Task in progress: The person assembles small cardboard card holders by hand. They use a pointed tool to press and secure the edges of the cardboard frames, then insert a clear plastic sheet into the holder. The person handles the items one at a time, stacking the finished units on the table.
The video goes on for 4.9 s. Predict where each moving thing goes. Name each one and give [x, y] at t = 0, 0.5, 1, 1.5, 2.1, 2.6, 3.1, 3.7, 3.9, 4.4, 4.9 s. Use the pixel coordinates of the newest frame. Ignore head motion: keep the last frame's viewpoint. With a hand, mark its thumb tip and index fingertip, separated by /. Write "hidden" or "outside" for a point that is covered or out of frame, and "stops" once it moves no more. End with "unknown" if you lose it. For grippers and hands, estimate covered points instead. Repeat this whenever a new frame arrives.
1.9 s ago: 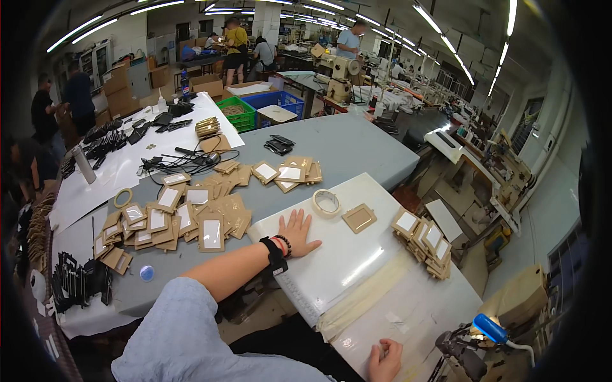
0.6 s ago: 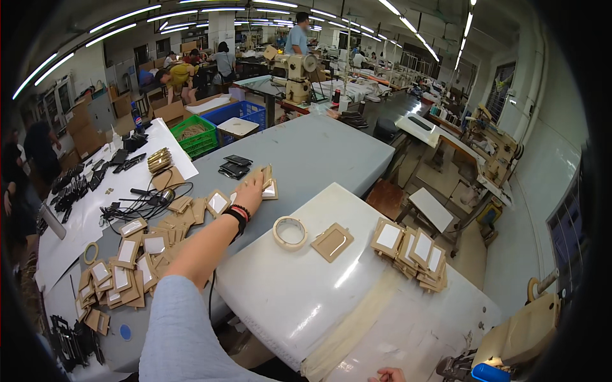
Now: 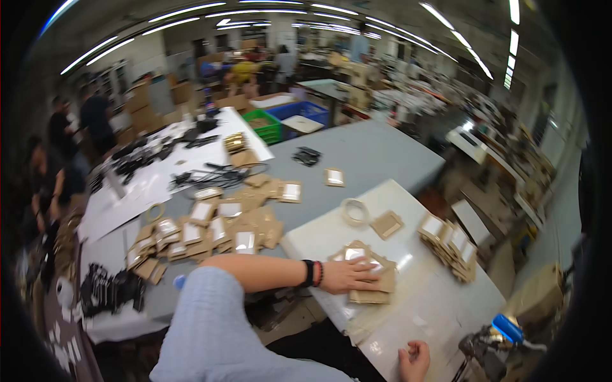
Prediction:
left hand: [352, 290]/[376, 289] [356, 277]/[381, 254] [367, 266]/[375, 247] [366, 267]/[374, 247] [368, 268]/[375, 246] [371, 267]/[377, 246] [371, 269]/[377, 248] stops

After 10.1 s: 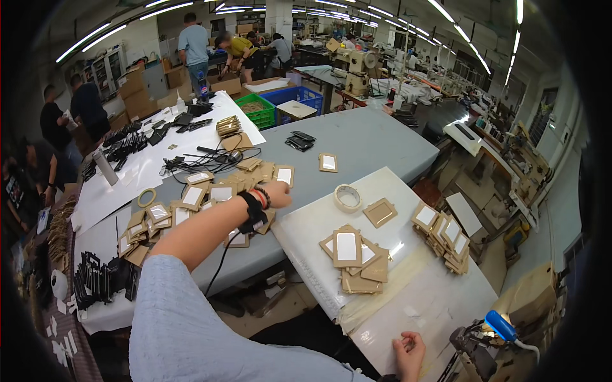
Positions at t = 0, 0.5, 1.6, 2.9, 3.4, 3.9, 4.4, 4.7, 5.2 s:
tan card holder with white window: [328, 162] [328, 162] [335, 200] [413, 324] [409, 330] [409, 324] stops
left hand: [289, 198]/[286, 194] [320, 167]/[321, 163] [317, 192]/[324, 187] [408, 325]/[416, 325] [404, 340]/[414, 332] [402, 333]/[413, 324] [399, 326]/[411, 320] unknown
right hand: [396, 343]/[403, 336] [395, 346]/[402, 339] [396, 350]/[401, 344] [417, 362]/[427, 362] [414, 353]/[419, 355] [419, 350]/[425, 351] [423, 368]/[433, 370] stops

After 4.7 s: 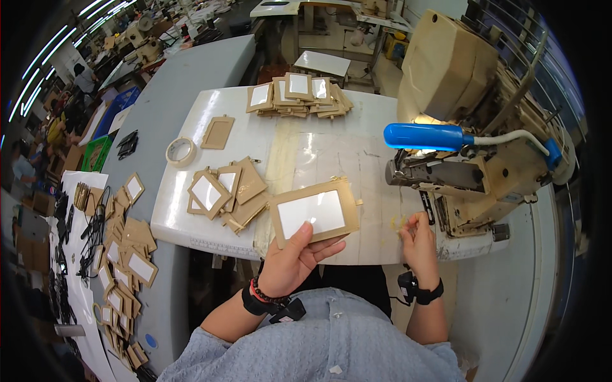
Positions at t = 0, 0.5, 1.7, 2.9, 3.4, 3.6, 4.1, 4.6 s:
bunch of tan card holders: [218, 191] [218, 191] hidden [217, 193] [189, 190] [182, 196] [196, 185] [197, 183]
tan card holder with white window: [313, 213] [315, 213] [277, 234] hidden hidden hidden hidden hidden
tan card holder with plain back: [251, 180] [251, 180] [251, 180] [251, 180] [251, 180] [251, 180] [251, 180] [264, 178]
right hand: [406, 231]/[412, 222] [395, 234]/[406, 227] [303, 240]/[310, 209] [349, 229]/[351, 220] [355, 232]/[357, 222] [345, 230]/[347, 221] [283, 196]/[293, 186] [291, 190]/[295, 189]

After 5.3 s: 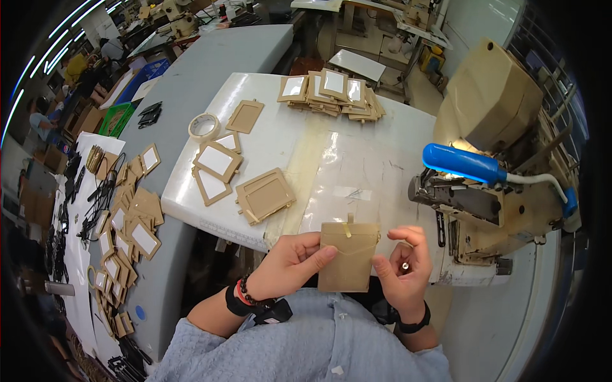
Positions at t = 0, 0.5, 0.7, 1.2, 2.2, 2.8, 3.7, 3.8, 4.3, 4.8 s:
tan card holder with plain back: [347, 257] [351, 259] [350, 264] [352, 268] [351, 274] [346, 284] [359, 275] [359, 274] [359, 273] [358, 263]
left hand: [332, 252]/[346, 242] [339, 265]/[340, 259] [341, 268]/[335, 266] [332, 269]/[333, 263] [335, 272]/[338, 265] [337, 276]/[348, 270] [344, 264]/[357, 263] [346, 262]/[356, 265] [349, 275]/[356, 264] [346, 270]/[355, 253]
right hand: [372, 259]/[389, 238] [357, 253]/[362, 246] [365, 248]/[371, 247] [396, 236]/[396, 242] [385, 250]/[389, 252] [382, 249]/[386, 252] [377, 268]/[382, 269] [373, 271]/[381, 271] [382, 272]/[387, 275] [370, 262]/[375, 261]

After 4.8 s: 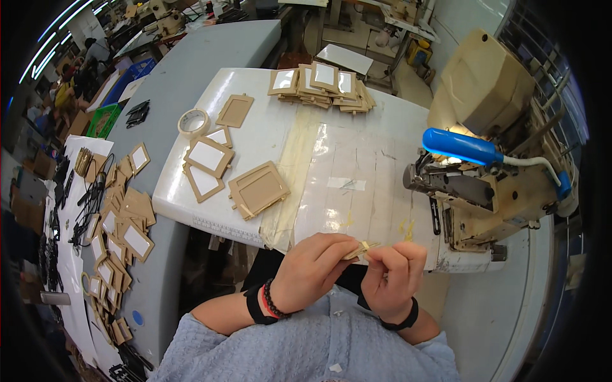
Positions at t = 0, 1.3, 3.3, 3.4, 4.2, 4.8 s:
tan card holder with plain back: [360, 252] [338, 249] [371, 209] stops
tan card holder with empty window: [258, 188] [258, 188] [256, 166] [264, 168] [339, 255] [335, 245]
left hand: [347, 260]/[355, 243] [338, 257]/[341, 240] [246, 180]/[245, 177] [248, 180]/[249, 178] [309, 262]/[323, 246] [293, 244]/[309, 218]
right hand: [372, 250]/[377, 249] [350, 255]/[346, 248] [373, 229]/[381, 210] [371, 230]/[379, 211] [362, 246]/[359, 238] [363, 274]/[348, 273]

